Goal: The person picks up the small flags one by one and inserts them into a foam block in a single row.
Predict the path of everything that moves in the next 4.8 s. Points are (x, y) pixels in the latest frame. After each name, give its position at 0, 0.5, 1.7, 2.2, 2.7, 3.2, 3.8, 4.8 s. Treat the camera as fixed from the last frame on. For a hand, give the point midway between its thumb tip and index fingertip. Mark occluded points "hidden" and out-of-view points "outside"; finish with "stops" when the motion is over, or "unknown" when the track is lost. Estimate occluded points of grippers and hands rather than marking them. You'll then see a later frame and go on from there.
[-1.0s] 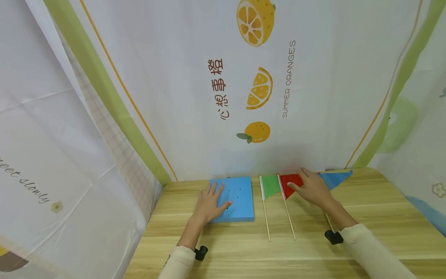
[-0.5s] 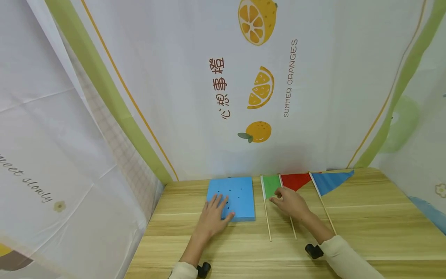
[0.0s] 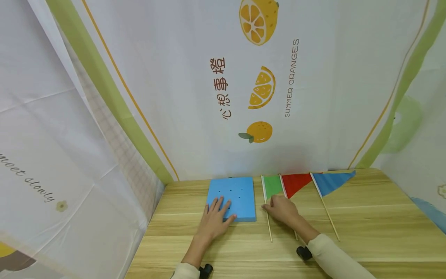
green pennant flag on a stick: (268, 191) (268, 191) (261, 174) (253, 156) (240, 148) (229, 148) (213, 152) (212, 160)
right hand: (265, 209) (270, 210) (262, 198) (253, 185) (237, 174) (228, 170) (214, 171) (212, 177)

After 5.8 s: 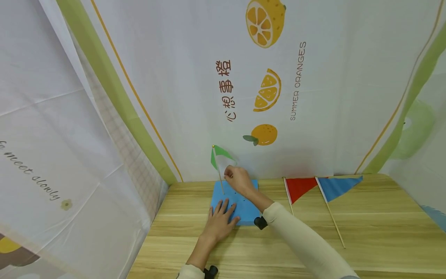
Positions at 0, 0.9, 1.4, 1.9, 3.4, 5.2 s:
red pennant flag on a stick: (293, 193) (293, 193) (293, 193) (297, 198) (277, 168) (235, 155)
right hand: (221, 177) (277, 189) (292, 208) (296, 215) (276, 196) (231, 173)

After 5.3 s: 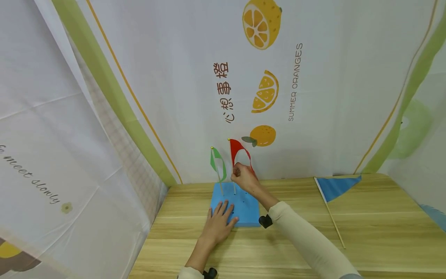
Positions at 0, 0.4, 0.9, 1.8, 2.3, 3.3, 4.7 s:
right hand: (230, 175) (229, 176) (229, 176) (228, 180) (237, 180) (293, 184) (331, 212)

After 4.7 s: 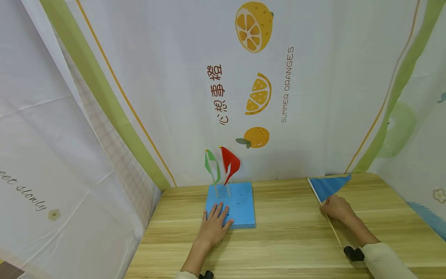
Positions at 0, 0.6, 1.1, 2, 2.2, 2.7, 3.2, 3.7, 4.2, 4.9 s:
blue pennant flag on a stick: (322, 193) (317, 188) (306, 172) (291, 156) (286, 154) (275, 151) (260, 148) (247, 152) (240, 154) (238, 158)
right hand: (324, 211) (318, 208) (306, 198) (290, 183) (285, 180) (274, 174) (259, 171) (245, 170) (238, 172) (236, 175)

